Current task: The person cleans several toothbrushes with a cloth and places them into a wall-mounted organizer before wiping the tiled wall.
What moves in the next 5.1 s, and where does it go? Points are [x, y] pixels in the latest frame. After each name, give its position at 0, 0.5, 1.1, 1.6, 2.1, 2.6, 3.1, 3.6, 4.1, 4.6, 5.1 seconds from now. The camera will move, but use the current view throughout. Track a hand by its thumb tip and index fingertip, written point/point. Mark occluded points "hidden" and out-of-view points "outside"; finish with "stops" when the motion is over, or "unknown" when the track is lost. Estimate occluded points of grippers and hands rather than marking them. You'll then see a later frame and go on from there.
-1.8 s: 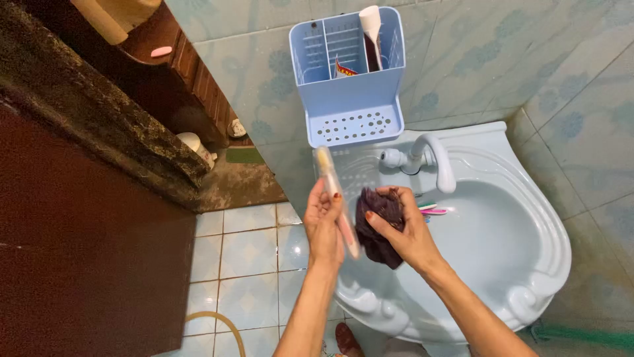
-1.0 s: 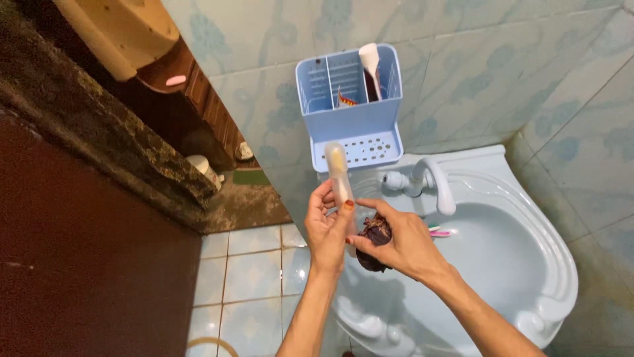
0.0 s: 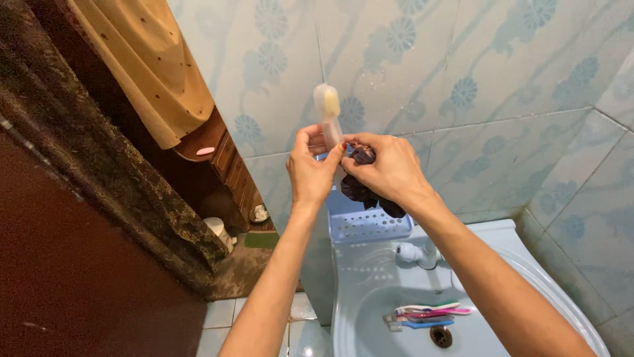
dark purple cloth: [365, 180] [353, 183] [352, 184] [364, 200] [389, 303] [423, 353] [446, 325] [456, 335] [443, 306] [423, 326] [414, 344]
white toothbrush with blue and green grip: [428, 307] [428, 307] [428, 307] [428, 307] [428, 307] [428, 307] [428, 307] [428, 307] [444, 230] [433, 265] [402, 298]
left hand: [341, 144]/[324, 127] [329, 143]/[310, 125] [327, 157]/[312, 130] [334, 183]/[324, 162] [383, 288]/[376, 277] [400, 326]/[400, 323] [403, 309]/[398, 301] [403, 294]/[402, 286] [406, 289]/[404, 282] [405, 296]/[405, 290] [385, 293]/[384, 292]
right hand: [349, 161]/[349, 139] [337, 160]/[337, 139] [338, 166]/[340, 144] [348, 177]/[352, 158] [373, 287]/[383, 271] [412, 331]/[412, 322] [436, 303]/[436, 301] [444, 314]/[447, 313] [436, 301]/[441, 283] [407, 316]/[404, 294] [398, 335]/[398, 327]

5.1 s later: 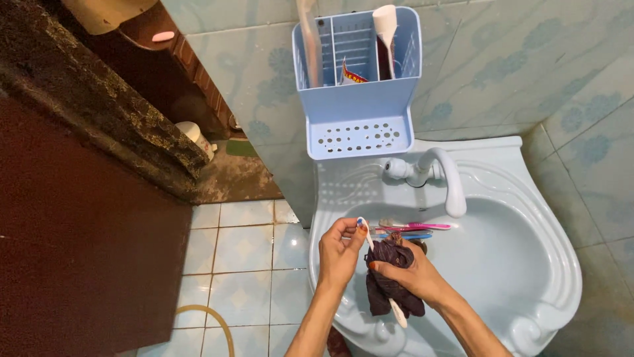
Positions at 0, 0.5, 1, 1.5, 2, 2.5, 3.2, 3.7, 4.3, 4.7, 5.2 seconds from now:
dark purple cloth: [390, 277] [391, 282] [377, 284] [369, 284] [355, 273] [372, 297] [363, 273] [364, 279] [365, 283] [374, 235] [377, 239]
white toothbrush with blue and green grip: [381, 272] [380, 272] [351, 256] [351, 263] [345, 262] [330, 247] [345, 257] [325, 238] [328, 226] [351, 241] [363, 251]
left hand: [365, 226]/[364, 224] [366, 240]/[370, 230] [335, 227]/[335, 223] [343, 224]/[348, 217] [332, 224]/[341, 215] [312, 215]/[313, 215] [337, 229]/[328, 231] [302, 210]/[298, 213] [335, 235]/[332, 224] [356, 250]/[348, 229] [362, 259]/[362, 236]
right hand: [375, 268]/[375, 260] [376, 267]/[372, 260] [357, 283]/[362, 268] [350, 274]/[352, 259] [346, 256]/[339, 233] [356, 294]/[360, 272] [345, 272]/[359, 255] [349, 282]/[361, 263] [351, 279]/[363, 265] [371, 219]/[384, 206] [367, 220]/[367, 216]

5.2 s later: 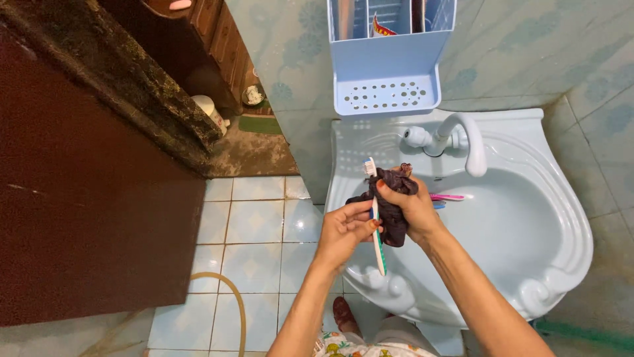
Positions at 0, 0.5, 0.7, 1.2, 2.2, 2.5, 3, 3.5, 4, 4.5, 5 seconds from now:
dark purple cloth: [390, 203] [376, 205] [380, 214] [376, 234] [378, 237] [378, 238] [384, 250] [374, 229] [391, 190] [382, 109] [373, 45]
white toothbrush with blue and green grip: [375, 216] [368, 211] [366, 212] [379, 232] [347, 202] [346, 191] [317, 184] [322, 184] [344, 149] [350, 65] outside
left hand: [375, 222]/[375, 202] [369, 220]/[364, 200] [366, 223]/[359, 203] [360, 200]/[362, 199] [342, 191]/[342, 186] [352, 195]/[348, 186] [323, 185]/[316, 178] [331, 184]/[321, 180] [347, 148]/[342, 141] [351, 64]/[347, 55] outside
right hand: [382, 185]/[381, 182] [367, 198]/[383, 176] [369, 205]/[375, 198] [368, 212]/[367, 211] [360, 242]/[367, 222] [360, 239]/[366, 223] [368, 242]/[375, 230] [359, 237]/[370, 224] [365, 182]/[369, 168] [360, 84]/[374, 82] [358, 4]/outside

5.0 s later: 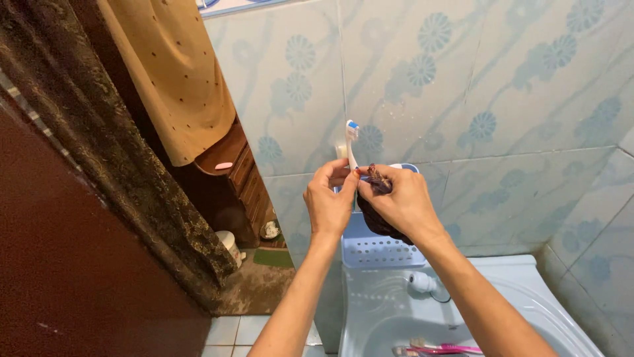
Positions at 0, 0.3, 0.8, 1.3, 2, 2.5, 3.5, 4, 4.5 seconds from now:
dark purple cloth: [376, 206] [371, 208] [372, 210] [390, 268] outside outside [494, 349] [481, 355] outside
pink toothbrush with head cap: [447, 348] [447, 348] [447, 348] [447, 348] [447, 348] [447, 348] [447, 348] [472, 266] [427, 318]
left hand: [354, 172]/[346, 161] [349, 176]/[344, 168] [342, 185]/[334, 174] [363, 243]/[361, 231] [396, 352]/[397, 355] [428, 356]/[422, 354] outside [446, 353]/[436, 349] [400, 348]/[395, 338]
right hand: [363, 182]/[363, 169] [356, 185]/[357, 173] [355, 197]/[363, 163] [375, 243]/[375, 228] [409, 356]/[412, 339] [449, 356]/[454, 340] [471, 347]/[472, 333] [473, 346]/[471, 335] [445, 350]/[449, 348]

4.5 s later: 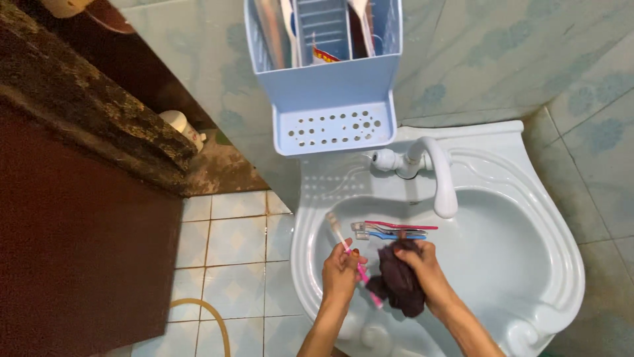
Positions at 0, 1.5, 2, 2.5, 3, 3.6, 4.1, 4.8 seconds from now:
dark purple cloth: [398, 278] [330, 246] [334, 253] [349, 243] [335, 264] [342, 259] [338, 283] [320, 313]
pink toothbrush with head cap: [355, 260] [320, 246] [327, 247] [339, 237] [331, 236] [340, 234] [339, 254] [316, 254]
left hand: [355, 250]/[352, 239] [305, 260]/[306, 240] [311, 267]/[309, 239] [320, 267]/[327, 268] [309, 266]/[313, 265] [318, 264]/[319, 268] [298, 266]/[294, 245] [298, 239]/[307, 232]
right hand: [402, 250]/[408, 245] [323, 231]/[330, 205] [321, 234]/[327, 213] [352, 216]/[342, 222] [336, 238]/[319, 233] [336, 220]/[328, 236] [321, 258]/[320, 264] [297, 302]/[299, 304]

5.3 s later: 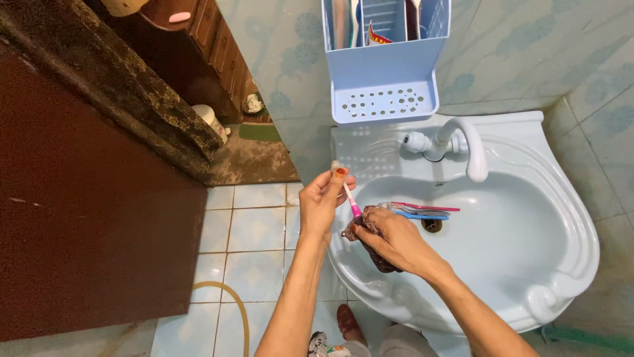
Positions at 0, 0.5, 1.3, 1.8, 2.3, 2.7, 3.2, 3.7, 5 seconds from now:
dark purple cloth: [374, 241] [372, 235] [384, 256] [363, 228] [367, 238] [375, 260] [361, 225] [366, 234] [377, 243]
pink toothbrush with head cap: [357, 213] [358, 212] [327, 201] [338, 209] [342, 213] [334, 209] [338, 211] [345, 212] [352, 208]
left hand: [341, 171]/[346, 172] [357, 197]/[355, 191] [314, 184]/[309, 173] [335, 193]/[335, 186] [337, 193]/[339, 184] [326, 188]/[328, 178] [332, 189]/[332, 181] [342, 190]/[342, 183] [354, 200]/[354, 196]
right hand: [358, 230]/[361, 232] [354, 222]/[368, 225] [358, 245]/[354, 248] [343, 215]/[351, 216] [347, 211]/[346, 226] [354, 231]/[350, 245] [349, 197]/[346, 197] [343, 232]/[344, 224] [355, 247]/[356, 235]

